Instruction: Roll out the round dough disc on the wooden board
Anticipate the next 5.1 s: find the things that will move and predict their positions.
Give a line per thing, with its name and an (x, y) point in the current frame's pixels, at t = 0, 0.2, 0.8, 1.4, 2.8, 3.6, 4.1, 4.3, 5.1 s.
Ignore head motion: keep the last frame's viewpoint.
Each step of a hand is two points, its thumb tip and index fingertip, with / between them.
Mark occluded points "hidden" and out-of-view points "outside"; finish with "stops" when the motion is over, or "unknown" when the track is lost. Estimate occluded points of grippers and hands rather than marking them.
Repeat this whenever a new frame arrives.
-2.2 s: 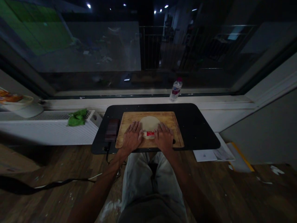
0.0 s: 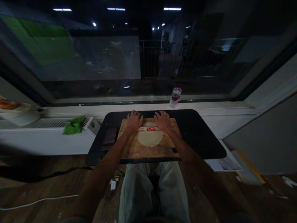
wooden rolling pin with red and white label: (148, 129) (148, 130) (149, 134) (150, 142) (149, 136) (147, 133) (148, 135) stops
left hand: (142, 116)/(141, 115) (141, 120)/(140, 116) (141, 131)/(141, 125) (142, 141)/(143, 134) (141, 132)/(140, 127) (141, 134)/(139, 128) (142, 133)/(139, 128) (143, 133)/(140, 127) (144, 123)/(145, 119)
right hand: (155, 116)/(155, 113) (154, 120)/(155, 114) (156, 129)/(157, 121) (158, 140)/(159, 131) (154, 125)/(155, 118) (144, 117)/(143, 112) (150, 123)/(152, 116) (155, 129)/(156, 121) (156, 136)/(159, 127)

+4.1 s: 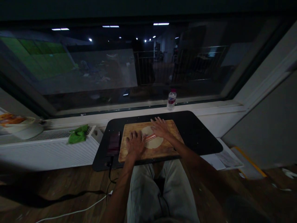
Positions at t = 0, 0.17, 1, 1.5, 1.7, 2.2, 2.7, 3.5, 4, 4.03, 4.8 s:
wooden rolling pin with red and white label: (149, 138) (150, 140) (150, 139) (150, 138) (148, 139) (148, 142) (148, 140) (149, 140) (149, 137) (149, 137) (165, 121)
left hand: (144, 136)/(140, 132) (144, 135)/(141, 131) (145, 127)/(146, 123) (148, 124)/(148, 121) (142, 131)/(142, 126) (140, 143)/(139, 136) (158, 156)/(155, 143) (141, 143)/(139, 134) (137, 130)/(134, 124) (138, 129)/(135, 123) (164, 138)/(157, 130)
right hand: (151, 126)/(151, 119) (156, 131)/(156, 124) (157, 138)/(159, 129) (154, 140)/(158, 130) (154, 139)/(158, 129) (155, 139)/(156, 130) (134, 130)/(132, 123) (152, 130)/(148, 125) (155, 143)/(154, 132) (154, 144)/(154, 133) (172, 129)/(171, 122)

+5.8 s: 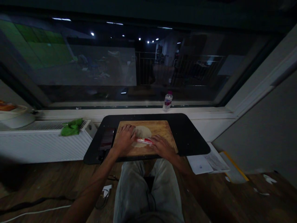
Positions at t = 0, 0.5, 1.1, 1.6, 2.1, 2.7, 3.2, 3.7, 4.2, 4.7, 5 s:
wooden rolling pin with red and white label: (143, 141) (143, 140) (142, 137) (144, 136) (143, 135) (143, 133) (143, 135) (145, 128) (156, 124) stops
left hand: (136, 132)/(136, 130) (135, 134)/(134, 129) (133, 133)/(131, 127) (135, 132)/(132, 126) (135, 130)/(132, 125) (136, 129)/(132, 124) (136, 128)/(133, 124) (138, 132)/(128, 126) (150, 140)/(141, 129) (156, 141)/(147, 128) (151, 144)/(148, 131)
right hand: (151, 145)/(147, 139) (151, 132)/(149, 125) (148, 129)/(147, 122) (148, 126)/(147, 118) (148, 130)/(147, 122) (145, 124)/(142, 119) (149, 132)/(147, 125) (154, 134)/(152, 130) (163, 132)/(162, 129) (164, 131)/(163, 127) (165, 132)/(164, 128)

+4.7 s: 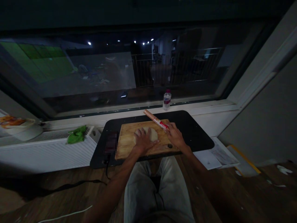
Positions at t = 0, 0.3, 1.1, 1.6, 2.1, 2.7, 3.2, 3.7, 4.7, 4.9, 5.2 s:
wooden rolling pin with red and white label: (157, 121) (157, 123) (144, 142) (144, 142) (145, 136) (145, 140) (143, 137) (144, 139) (142, 144) (140, 144) (143, 141)
left hand: (158, 140)/(148, 129) (153, 144)/(150, 132) (138, 134)/(139, 131) (139, 132)/(143, 128) (138, 132)/(138, 126) (136, 130)/(137, 127) (134, 129)/(134, 126) stops
right hand: (165, 129)/(165, 126) (166, 131)/(165, 126) (151, 146)/(150, 141) (153, 141)/(156, 134) (148, 124)/(148, 118) (153, 134)/(155, 127) (151, 124)/(152, 118) (153, 134)/(155, 126) (142, 154)/(149, 142) (138, 157)/(145, 144) (150, 138)/(153, 130)

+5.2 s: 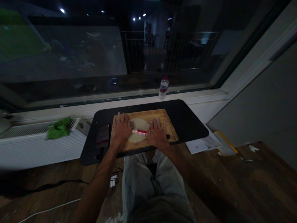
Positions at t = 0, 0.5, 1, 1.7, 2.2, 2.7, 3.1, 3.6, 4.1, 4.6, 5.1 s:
wooden rolling pin with red and white label: (139, 132) (140, 126) (140, 125) (145, 112) (145, 112) (145, 111) (145, 111) (145, 111) (145, 110) (145, 110) (144, 113)
round pale dough disc: (137, 130) (137, 130) (137, 130) (143, 129) (143, 128) (142, 128) (142, 129) (142, 128) (143, 126) (142, 126) (140, 129)
left hand: (129, 121)/(128, 116) (132, 122)/(130, 118) (132, 121)/(127, 115) (148, 134)/(145, 122) (154, 132)/(143, 121) (152, 134)/(146, 122) (152, 134)/(148, 122) (149, 137)/(140, 122) (145, 128)/(144, 120) (157, 129)/(151, 117) (142, 124)/(142, 121)
right hand: (147, 128)/(150, 120) (147, 108)/(145, 108) (150, 125)/(148, 123) (156, 118)/(154, 115) (155, 118)/(154, 115) (154, 118)/(153, 114) (155, 117)/(154, 115) (155, 117)/(154, 114) (155, 117)/(154, 115) stops

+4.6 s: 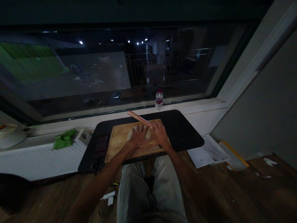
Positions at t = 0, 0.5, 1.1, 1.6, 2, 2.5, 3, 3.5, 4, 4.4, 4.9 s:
wooden rolling pin with red and white label: (142, 120) (141, 123) (140, 142) (141, 140) (141, 133) (140, 137) (141, 133) (139, 130) (139, 132) (140, 129) (138, 126)
left hand: (153, 138)/(148, 127) (139, 134)/(139, 131) (134, 133)/(140, 129) (136, 131)/(139, 125) (135, 131)/(134, 126) (131, 131)/(132, 126) (131, 129)/(131, 124) (129, 129)/(128, 125) (130, 129)/(129, 123) (131, 124)/(130, 119) (131, 119)/(132, 116)
right hand: (152, 127)/(152, 124) (151, 129)/(151, 127) (144, 149)/(144, 146) (149, 133)/(152, 126) (143, 122)/(142, 117) (151, 135)/(152, 126) (147, 122)/(148, 116) (140, 119)/(139, 114) (149, 131)/(149, 122) (145, 118)/(146, 113) (145, 113)/(146, 112)

